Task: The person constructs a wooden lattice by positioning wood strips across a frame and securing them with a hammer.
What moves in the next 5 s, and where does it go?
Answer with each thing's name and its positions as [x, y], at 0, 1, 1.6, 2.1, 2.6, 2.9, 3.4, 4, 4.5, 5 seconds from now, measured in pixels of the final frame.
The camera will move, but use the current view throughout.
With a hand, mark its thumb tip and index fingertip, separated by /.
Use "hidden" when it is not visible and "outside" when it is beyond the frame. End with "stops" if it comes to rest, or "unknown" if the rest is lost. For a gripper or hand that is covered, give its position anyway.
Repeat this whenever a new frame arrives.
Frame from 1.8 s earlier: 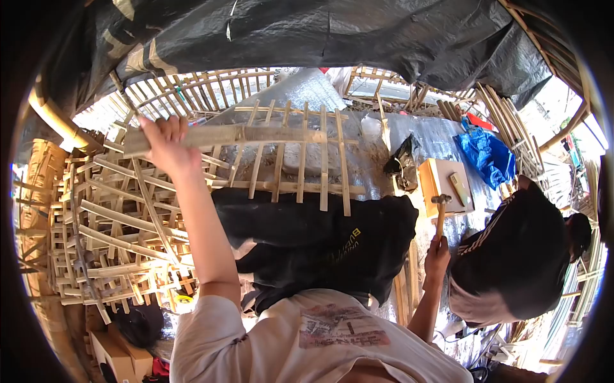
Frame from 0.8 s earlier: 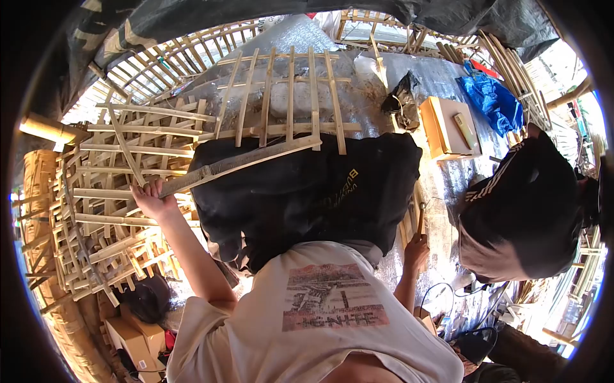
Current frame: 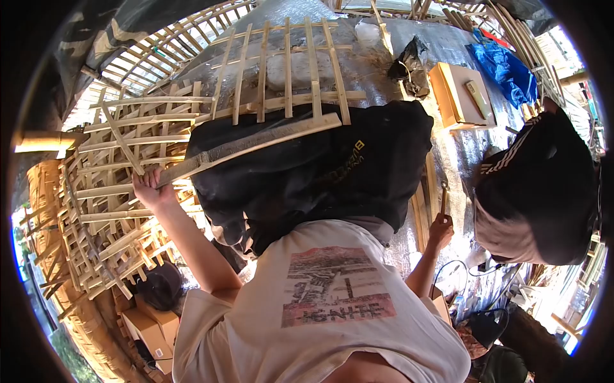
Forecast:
wide bamboo strip with a node: [235, 147] [258, 143] [262, 143] [262, 147] [267, 152] [261, 155] [267, 152] [261, 154] [264, 152] [272, 139]
pale bamboo strip: [432, 189] [432, 189] [432, 189] [432, 189] [423, 204] [422, 203] [443, 179] [424, 190] [405, 195] [405, 195]
left hand: [134, 172]/[141, 182] [147, 158]/[151, 172] [147, 157]/[151, 173] [149, 160]/[152, 175] [154, 153]/[155, 171] [153, 160]/[156, 176] [157, 154]/[160, 171] [154, 159]/[158, 175] [157, 158]/[162, 172] [159, 138]/[169, 151]
right hand: [441, 213]/[443, 216] [445, 210]/[447, 211] [426, 205]/[435, 196] [419, 210]/[428, 201] [417, 208]/[419, 207] [424, 209]/[421, 208] [445, 204]/[434, 209] [439, 206]/[443, 205] [424, 210]/[440, 203] [410, 131]/[403, 128]

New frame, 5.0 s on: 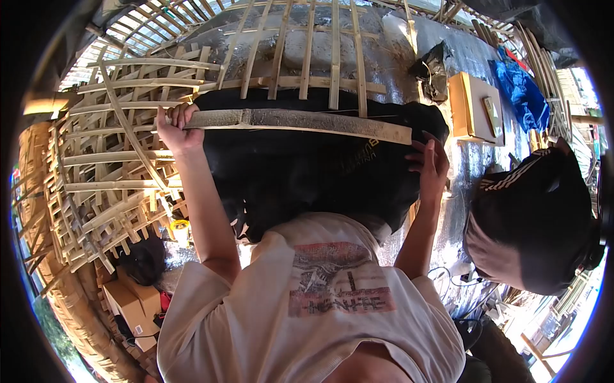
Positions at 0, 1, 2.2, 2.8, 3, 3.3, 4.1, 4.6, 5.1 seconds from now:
wide bamboo strip with a node: [283, 120] [272, 137] [261, 174] [264, 170] [264, 172] [262, 171] [265, 168] [262, 109] [260, 110]
left hand: [158, 105]/[167, 120] [158, 105]/[164, 118] [167, 99]/[174, 113] [177, 92]/[182, 108] [179, 96]/[183, 111] [180, 96]/[183, 113] [178, 97]/[179, 115] [165, 96]/[171, 108] [164, 97]/[170, 112]
right hand: [431, 140]/[423, 134] [356, 153]/[355, 142] [399, 52]/[394, 55] [324, 191]/[332, 183] [322, 192]/[328, 188] [320, 188]/[321, 186] [427, 28]/[439, 12] [278, 129]/[273, 112] [267, 124]/[268, 119]

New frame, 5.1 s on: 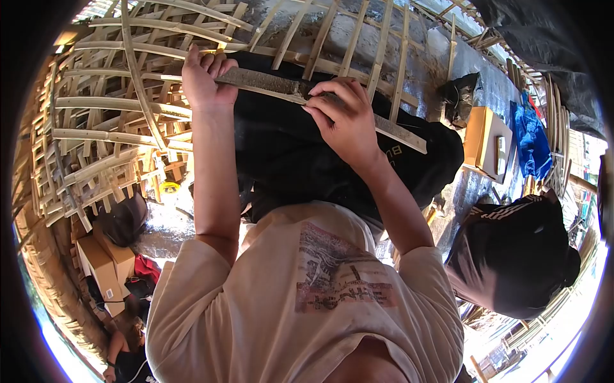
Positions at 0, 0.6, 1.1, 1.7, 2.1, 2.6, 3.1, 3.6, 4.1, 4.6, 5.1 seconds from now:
wide bamboo strip with a node: [307, 93] [307, 90] [272, 96] [271, 115] [271, 129] [285, 152] [279, 149] [290, 132] [307, 82] [354, 26] [345, 29]
left hand: [194, 46]/[199, 65] [180, 56]/[182, 70] [144, 69]/[148, 90] [134, 73]/[142, 93] [145, 71]/[150, 91] [191, 58]/[193, 81] [183, 62]/[190, 81] [181, 54]/[187, 73] [193, 31]/[203, 41] [279, 11]/[254, 6] [319, 31]/[305, 10]
right hand: [310, 110]/[315, 105] [353, 114]/[362, 113] [470, 149]/[476, 142] [377, 136]/[375, 126] [377, 145]/[376, 140] [366, 135]/[364, 129] [499, 68]/[497, 66] [369, 174]/[364, 156] [386, 130]/[392, 109] [404, 64]/[407, 50] [392, 60]/[397, 48]

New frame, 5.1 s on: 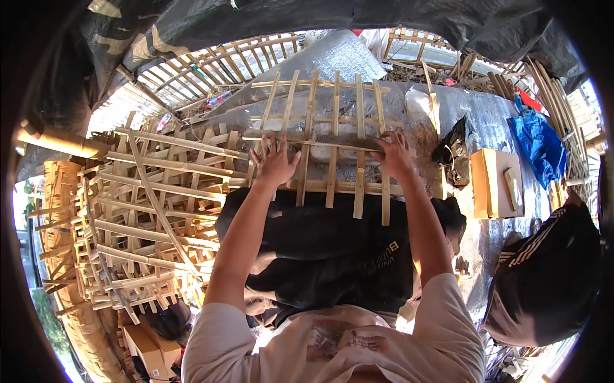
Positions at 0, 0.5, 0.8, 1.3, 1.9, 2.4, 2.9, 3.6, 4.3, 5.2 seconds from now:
right hand: [374, 155]/[375, 139] [391, 142]/[401, 130] [402, 138]/[412, 138] [405, 137]/[416, 135] [404, 137]/[416, 134] [403, 140]/[408, 148] [408, 143]/[408, 146] [407, 144]/[406, 146] [402, 140]/[402, 141] [402, 140]/[399, 142]

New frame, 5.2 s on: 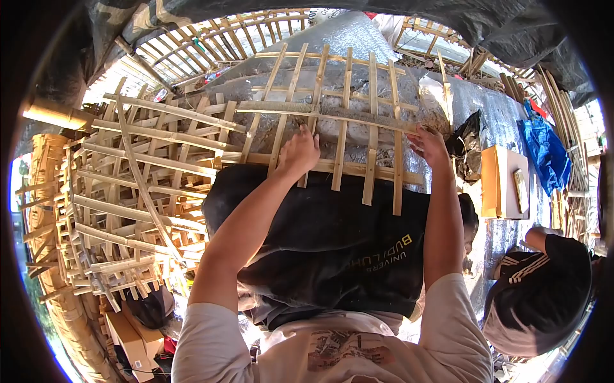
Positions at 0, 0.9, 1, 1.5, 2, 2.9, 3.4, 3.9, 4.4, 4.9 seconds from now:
wide bamboo strip with a node: [328, 113] [468, 55] [479, 71] [364, 77] [330, 97] [330, 114] stops
bamboo lattice frame: [330, 115] [321, 82] [317, 79] [319, 76] [335, 95] [333, 107] stops
left hand: [315, 137]/[301, 128] [304, 117]/[292, 114] [300, 114]/[288, 110] [301, 112]/[291, 108] [315, 124]/[304, 119] [316, 130]/[305, 131] stops
right hand: [418, 125]/[414, 127] [502, 138]/[502, 140] [507, 141]/[505, 145] [452, 116]/[452, 118] [418, 117]/[418, 118] [410, 126]/[410, 129] stops

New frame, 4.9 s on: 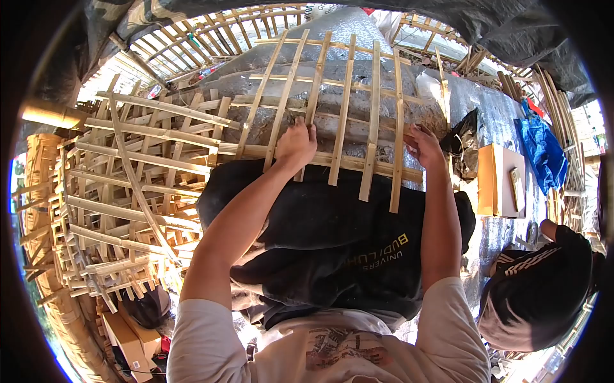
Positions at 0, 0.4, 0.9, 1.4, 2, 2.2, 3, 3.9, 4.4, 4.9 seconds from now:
right hand: [411, 123]/[410, 125] [412, 121]/[410, 123] [413, 119]/[412, 121] [395, 125]/[416, 120] [394, 127]/[400, 142] [394, 126]/[399, 141] [394, 127]/[399, 140] [389, 117]/[395, 126] [389, 117]/[395, 123] [389, 116]/[411, 110]

